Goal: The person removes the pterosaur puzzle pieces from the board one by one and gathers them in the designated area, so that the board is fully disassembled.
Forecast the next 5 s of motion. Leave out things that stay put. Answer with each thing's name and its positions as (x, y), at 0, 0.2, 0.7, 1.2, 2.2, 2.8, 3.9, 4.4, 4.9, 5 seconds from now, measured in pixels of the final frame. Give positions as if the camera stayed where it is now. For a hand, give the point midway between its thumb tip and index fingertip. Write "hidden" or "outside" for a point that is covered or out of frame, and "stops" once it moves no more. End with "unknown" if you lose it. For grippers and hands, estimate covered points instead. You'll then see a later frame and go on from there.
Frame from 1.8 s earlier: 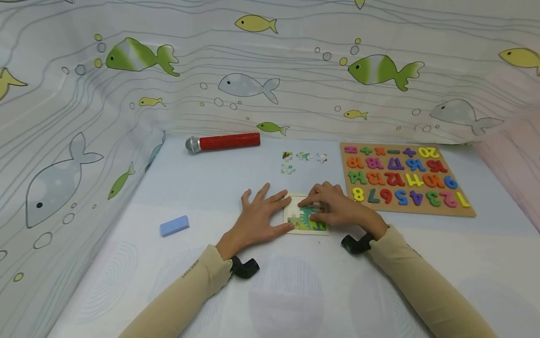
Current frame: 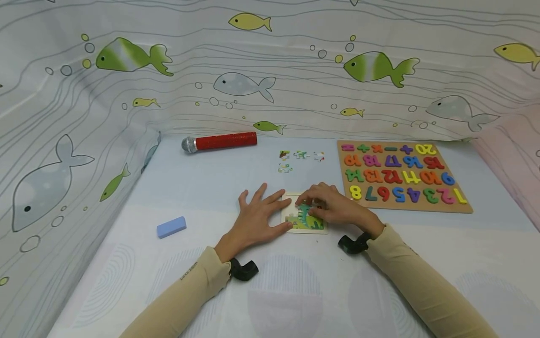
teal cross-shaped puzzle piece: (303, 211) (303, 211) (303, 211) (302, 206) (302, 173) stops
right hand: (298, 209) (297, 212) (295, 215) (297, 207) (297, 172) (295, 170) (309, 194) (308, 212) stops

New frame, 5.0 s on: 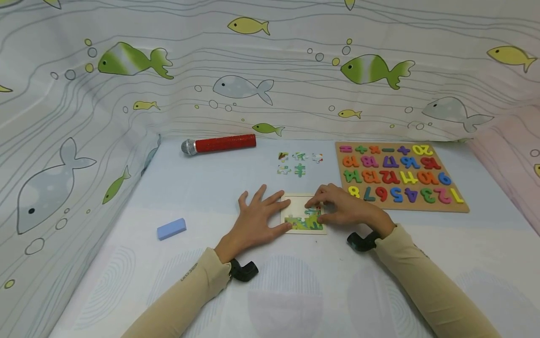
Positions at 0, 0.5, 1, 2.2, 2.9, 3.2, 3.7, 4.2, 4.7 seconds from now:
puzzle piece with red spot: (314, 211) (313, 211) (313, 211) (319, 177) (316, 172) stops
right hand: (307, 215) (307, 216) (307, 214) (314, 178) (311, 173) stops

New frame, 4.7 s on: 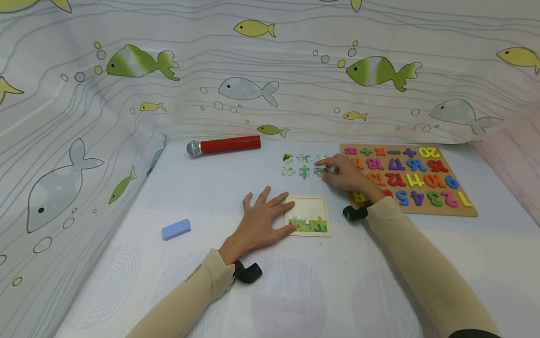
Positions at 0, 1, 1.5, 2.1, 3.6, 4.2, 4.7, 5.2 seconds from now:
green corner puzzle piece with dark patch: (296, 225) (296, 225) (295, 224) (296, 224) (294, 223) (297, 199) (289, 187) (288, 187)
right hand: (315, 172) (297, 214) (294, 221) (293, 221) (291, 217) (295, 192) (287, 181) (282, 184)

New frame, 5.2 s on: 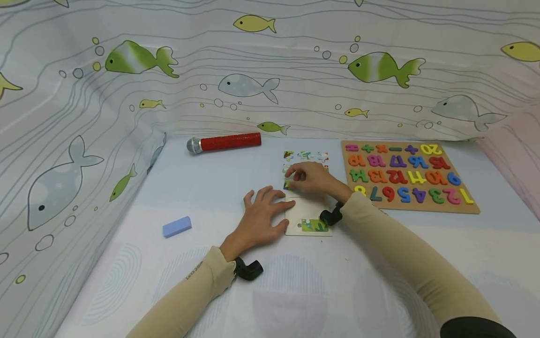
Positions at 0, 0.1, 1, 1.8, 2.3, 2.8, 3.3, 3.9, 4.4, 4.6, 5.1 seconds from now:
right hand: (282, 182) (282, 185) (291, 182) (307, 227) (304, 226) (303, 227) stops

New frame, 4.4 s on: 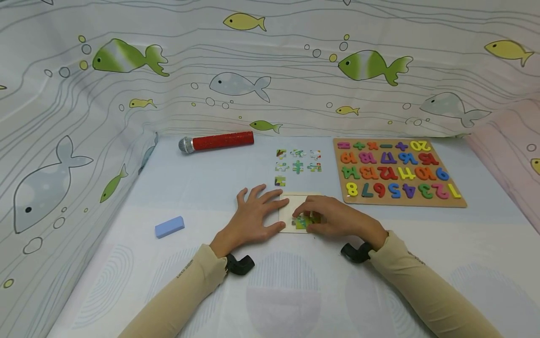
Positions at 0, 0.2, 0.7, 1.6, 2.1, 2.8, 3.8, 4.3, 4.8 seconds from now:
green edge puzzle piece with blue spot: (301, 223) (301, 223) (301, 223) (299, 185) stops
right hand: (296, 225) (295, 226) (294, 227) (292, 187) (291, 185) (294, 181) (305, 231) stops

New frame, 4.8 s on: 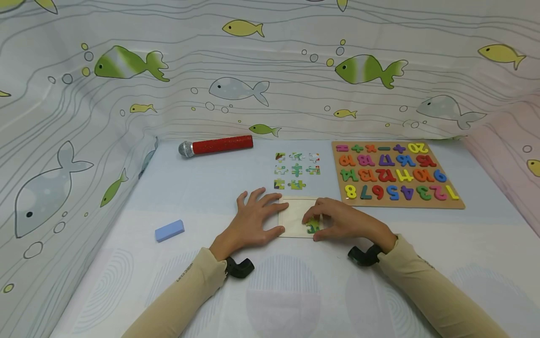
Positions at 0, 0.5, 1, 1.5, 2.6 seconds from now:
green corner puzzle piece with leaf pattern: (313, 226) (313, 227) (313, 226) (314, 216) (315, 185)
right hand: (304, 234) (304, 233) (304, 231) (305, 218) (308, 188)

